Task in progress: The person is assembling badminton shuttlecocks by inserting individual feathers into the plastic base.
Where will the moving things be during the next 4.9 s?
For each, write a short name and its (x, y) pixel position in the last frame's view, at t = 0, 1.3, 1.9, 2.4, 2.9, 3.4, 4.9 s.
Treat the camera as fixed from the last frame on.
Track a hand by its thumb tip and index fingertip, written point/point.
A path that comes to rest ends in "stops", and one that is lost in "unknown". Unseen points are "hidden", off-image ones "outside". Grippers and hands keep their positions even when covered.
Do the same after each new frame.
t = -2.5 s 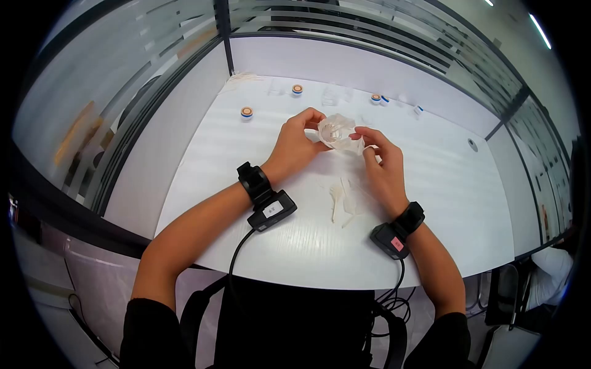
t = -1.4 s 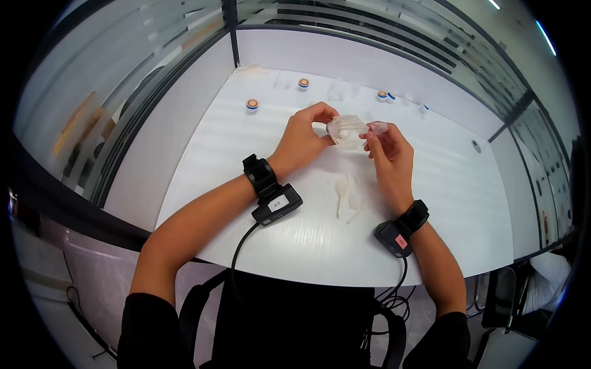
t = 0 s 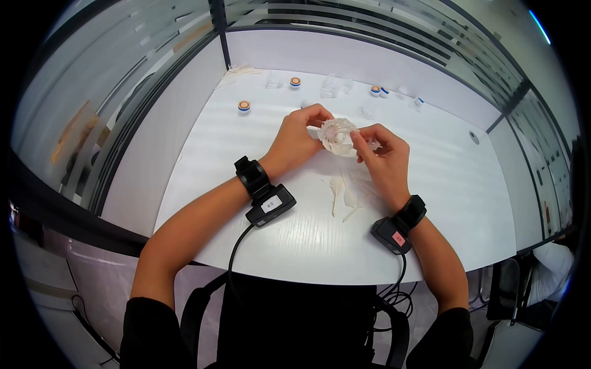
white feather shuttlecock: (337, 137) (337, 117) (337, 121) (340, 120) (330, 122) (333, 133) (338, 135)
single white feather: (372, 145) (357, 147) (356, 150) (359, 143) (358, 135) (358, 134) hidden
left hand: (336, 139)/(332, 127) (336, 135)/(340, 102) (336, 140)/(340, 99) (335, 136)/(338, 119) (328, 129)/(325, 116) (337, 138)/(325, 121) (343, 148)/(331, 129)
right hand: (352, 136)/(353, 138) (348, 143)/(346, 140) (346, 151)/(345, 113) (348, 146)/(348, 115) (354, 138)/(354, 118) (351, 139)/(348, 132) (332, 160)/(341, 130)

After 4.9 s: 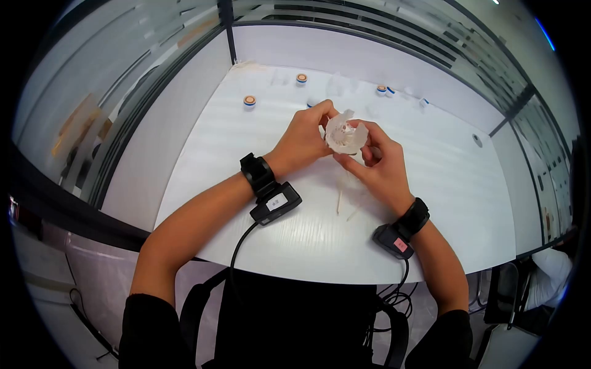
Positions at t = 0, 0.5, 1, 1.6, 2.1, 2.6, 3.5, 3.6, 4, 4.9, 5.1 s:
white feather shuttlecock: (345, 134) (345, 110) (345, 109) (344, 124) (345, 124) (346, 125) (349, 131) (348, 132) (349, 130) (347, 135) (347, 135)
single white feather: hidden (369, 145) (358, 138) (372, 129) (367, 123) (361, 124) (360, 128) stops
left hand: (350, 147)/(339, 127) (349, 136)/(341, 119) (348, 135)/(340, 118) (341, 135)/(336, 119) stops
right hand: (338, 158)/(348, 129) (359, 153)/(359, 126) (363, 142)/(357, 127) (374, 127)/(376, 124) (377, 128)/(381, 127) (368, 133)/(374, 132) (366, 131)/(371, 130) (366, 132)/(371, 131) (366, 133)/(372, 131) (364, 136)/(369, 135) (363, 137)/(368, 137)

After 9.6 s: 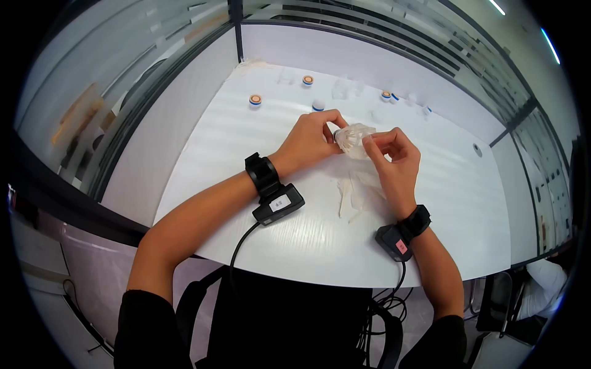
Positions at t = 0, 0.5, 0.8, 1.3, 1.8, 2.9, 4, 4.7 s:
white feather shuttlecock: (352, 140) (351, 143) (350, 145) (354, 141) (355, 141) (352, 148) (347, 115) (339, 101)
left hand: (347, 149)/(343, 134) (346, 149)/(343, 136) (344, 152)/(342, 139) (346, 153)/(342, 139) (345, 153)/(341, 138) (346, 156)/(342, 142) (348, 139)/(336, 125) (345, 122)/(333, 107)
right hand: (366, 140)/(372, 145) (364, 144)/(369, 148) (363, 145)/(369, 149) (366, 142)/(372, 147) (364, 141)/(364, 141) (362, 148)/(362, 152) (341, 187)/(350, 167) (340, 181)/(331, 143)

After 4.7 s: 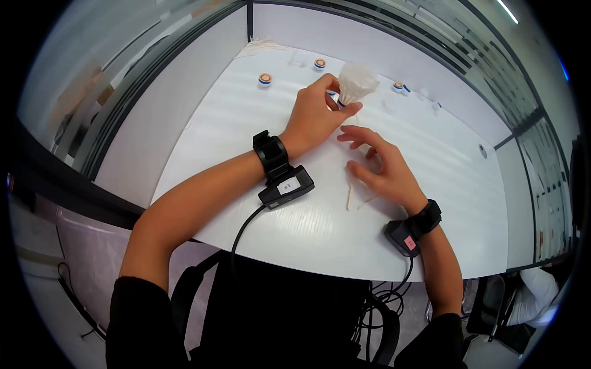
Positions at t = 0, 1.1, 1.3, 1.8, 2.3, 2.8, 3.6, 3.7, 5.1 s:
white feather shuttlecock: (355, 86) (349, 78) (350, 79) (353, 85) (358, 92) (355, 90) (362, 99) (362, 96) (368, 118)
single white feather: (351, 184) (351, 168) (358, 161) (373, 144) (370, 134) (383, 123) (382, 115) (383, 114) (392, 115)
left hand: (360, 108)/(348, 91) (358, 100)/(342, 88) (359, 102)/(344, 88) (361, 109)/(350, 92) (359, 115)/(356, 99) (354, 108)/(355, 91) (356, 113)/(365, 103) (356, 111)/(364, 97) (360, 133)/(358, 111)
right hand: (352, 168)/(345, 128) (349, 174)/(354, 153) (358, 164)/(358, 148) (376, 145)/(370, 130) (370, 139)/(372, 132) (387, 126)/(389, 120) (396, 125)/(398, 116) (397, 125)/(400, 116) (403, 124)/(408, 121)

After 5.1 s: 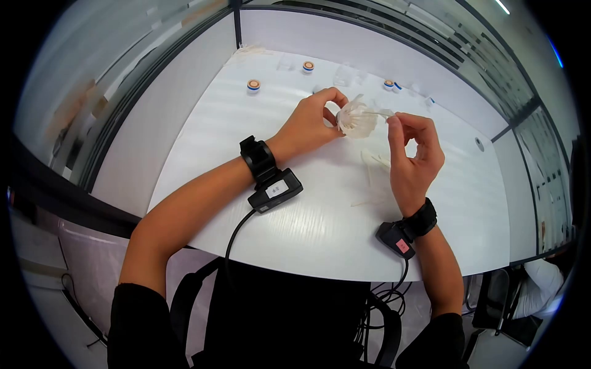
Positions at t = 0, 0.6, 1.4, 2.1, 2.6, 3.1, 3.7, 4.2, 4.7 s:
white feather shuttlecock: (356, 118) (358, 120) (360, 124) (360, 125) (360, 125) (360, 122) (359, 122) (360, 128) (360, 130)
single white feather: (378, 113) (373, 115) (374, 120) (371, 120) (371, 121) (374, 118) (376, 116) (378, 122) (381, 128)
right hand: (390, 122)/(395, 118) (382, 125)/(387, 121) (387, 120)/(390, 120) (383, 122)/(385, 120) (384, 122)/(383, 121) (390, 119)/(388, 118) (390, 117)/(389, 116) (371, 126)/(379, 119) (371, 125)/(377, 125)

